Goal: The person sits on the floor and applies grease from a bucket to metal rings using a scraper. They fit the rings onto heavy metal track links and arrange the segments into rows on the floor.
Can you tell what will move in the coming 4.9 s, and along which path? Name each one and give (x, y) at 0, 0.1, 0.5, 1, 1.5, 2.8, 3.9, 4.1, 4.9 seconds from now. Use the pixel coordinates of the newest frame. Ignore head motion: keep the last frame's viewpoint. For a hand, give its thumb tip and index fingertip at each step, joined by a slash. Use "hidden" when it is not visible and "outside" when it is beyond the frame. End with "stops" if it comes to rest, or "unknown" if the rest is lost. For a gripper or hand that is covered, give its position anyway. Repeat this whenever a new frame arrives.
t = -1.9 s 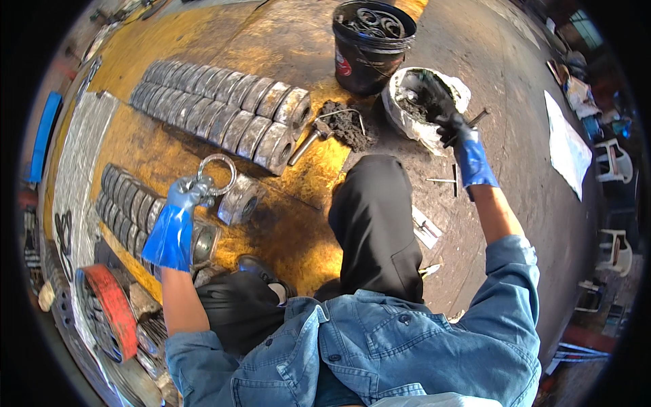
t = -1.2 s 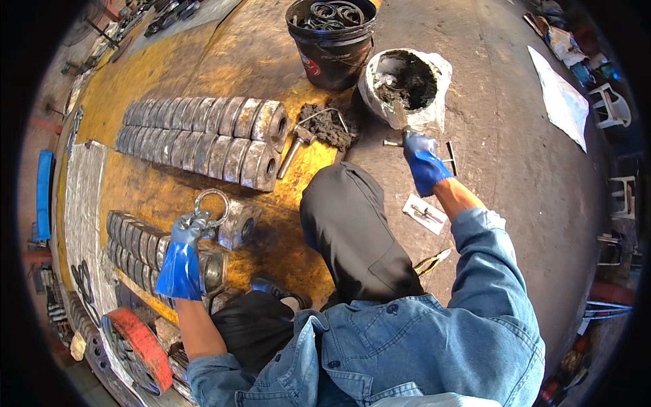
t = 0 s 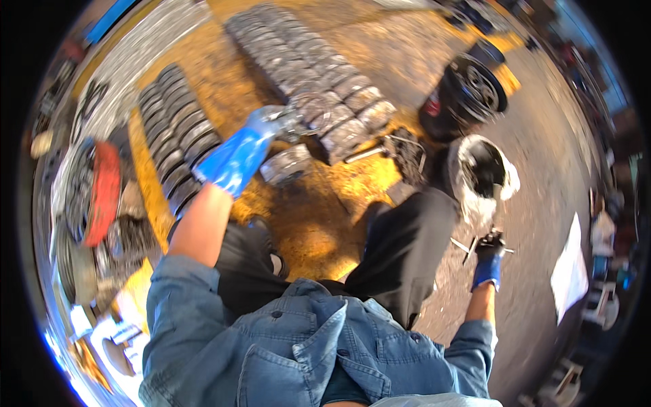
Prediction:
metal ring: (293, 122) (312, 101) (281, 86) (289, 101) (274, 92) (283, 94) (269, 124) (277, 128) (284, 129)
flat metal scraper with bolt cross-handle: (495, 216) (509, 198) (349, 85) (306, 109) (324, 103) (326, 112) (307, 139) (306, 141) (321, 135)
left hand: (300, 117)/(302, 115) (293, 109)/(297, 105) (281, 94)/(288, 93) (289, 110)/(293, 107) (269, 105)/(274, 96) (274, 105)/(274, 100) (279, 112)/(274, 119) (271, 120)/(266, 122) (277, 123)/(269, 122)
right hand: (505, 236)/(502, 232) (519, 204)/(513, 197) (383, 105)/(368, 106) (332, 127)/(321, 130) (360, 124)/(352, 127) (351, 131)/(335, 134) (341, 177)/(323, 146) (345, 174)/(325, 147) (362, 168)/(337, 137)

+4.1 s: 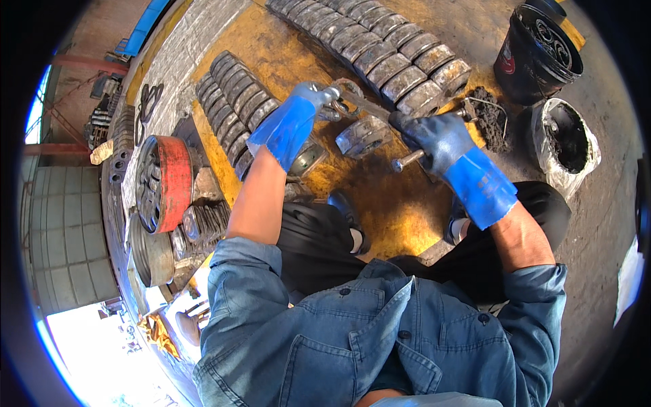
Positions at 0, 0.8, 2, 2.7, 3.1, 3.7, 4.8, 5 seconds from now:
metal ring: (346, 98) (353, 98) (333, 66) (334, 58) (330, 62) (325, 66) (346, 113) (330, 84)
flat metal scraper with bolt cross-handle: (378, 111) (394, 104) (397, 93) (400, 86) (407, 92) (387, 100) (390, 112) (406, 95)
left hand: (338, 90)/(332, 92) (345, 93)/(336, 92) (325, 74)/(327, 68) (321, 73)/(324, 64) (313, 73)/(315, 61) (294, 76)/(298, 67) (338, 108)/(333, 105) (321, 86)/(320, 82)
right hand: (425, 145)/(401, 117) (444, 139)/(413, 105) (422, 118)/(415, 122) (427, 98)/(411, 106) (449, 94)/(428, 106) (447, 105)/(428, 97) (435, 142)/(417, 117) (440, 122)/(427, 101)

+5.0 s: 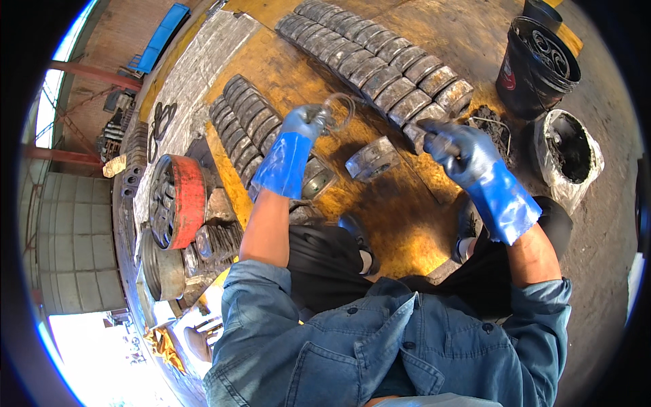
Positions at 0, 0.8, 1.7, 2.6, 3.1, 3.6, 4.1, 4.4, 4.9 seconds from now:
metal ring: (338, 112) (332, 90) (343, 88) (312, 87) (314, 98) (341, 94) (349, 84) (340, 81) (362, 86)
flat metal scraper with bolt cross-handle: (407, 122) (404, 106) (428, 108) (557, 53) (551, 145) (542, 148) (505, 39) (408, 86) (410, 98)
left hand: (329, 114)/(328, 110) (321, 98)/(327, 93) (333, 95)/(333, 92) (296, 94)/(297, 94) (304, 98)/(306, 99) (324, 99)/(325, 98) (334, 89)/(336, 89) (323, 90)/(325, 91) (347, 94)/(345, 94)
right hand: (440, 147)/(427, 127) (453, 114)/(437, 112) (472, 114)/(451, 124) (578, 89)/(559, 79) (551, 157)/(554, 159) (532, 168)/(535, 168) (537, 67)/(519, 64) (465, 91)/(445, 95) (451, 99)/(431, 108)

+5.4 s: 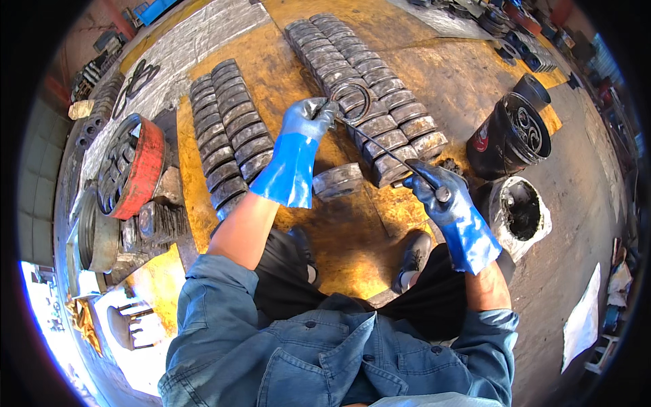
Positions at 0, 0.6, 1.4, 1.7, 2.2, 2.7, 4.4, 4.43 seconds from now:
metal ring: (350, 103) (353, 109) (349, 131) (342, 117) (348, 123) (357, 145) (351, 115) (351, 116)
flat metal scraper with bolt cross-handle: (384, 151) (382, 153) (388, 165) (391, 152) (377, 157) (387, 155) (413, 143) (413, 143)
left hand: (334, 109)/(334, 108) (336, 116)/(335, 112) (338, 130)/(330, 126) (329, 119)/(320, 116) (334, 124)/(326, 121) (345, 141)/(337, 138) (337, 118)/(335, 117) (337, 118)/(335, 117)
right hand: (418, 181)/(415, 166) (415, 197)/(410, 165) (415, 186)/(418, 180) (428, 189)/(415, 167) (413, 188)/(400, 166) (419, 181)/(409, 164) (443, 160)/(424, 163) (444, 160)/(425, 162)

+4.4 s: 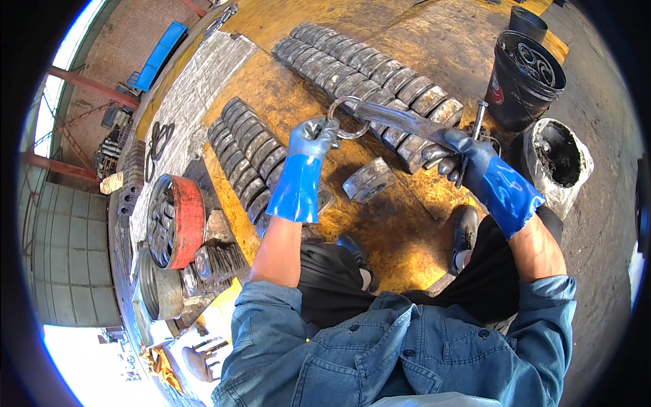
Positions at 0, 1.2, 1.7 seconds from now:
metal ring: (348, 117) (353, 126) (368, 122)
left hand: (335, 124)/(334, 124) (341, 133)/(337, 132) (354, 134)/(350, 134)

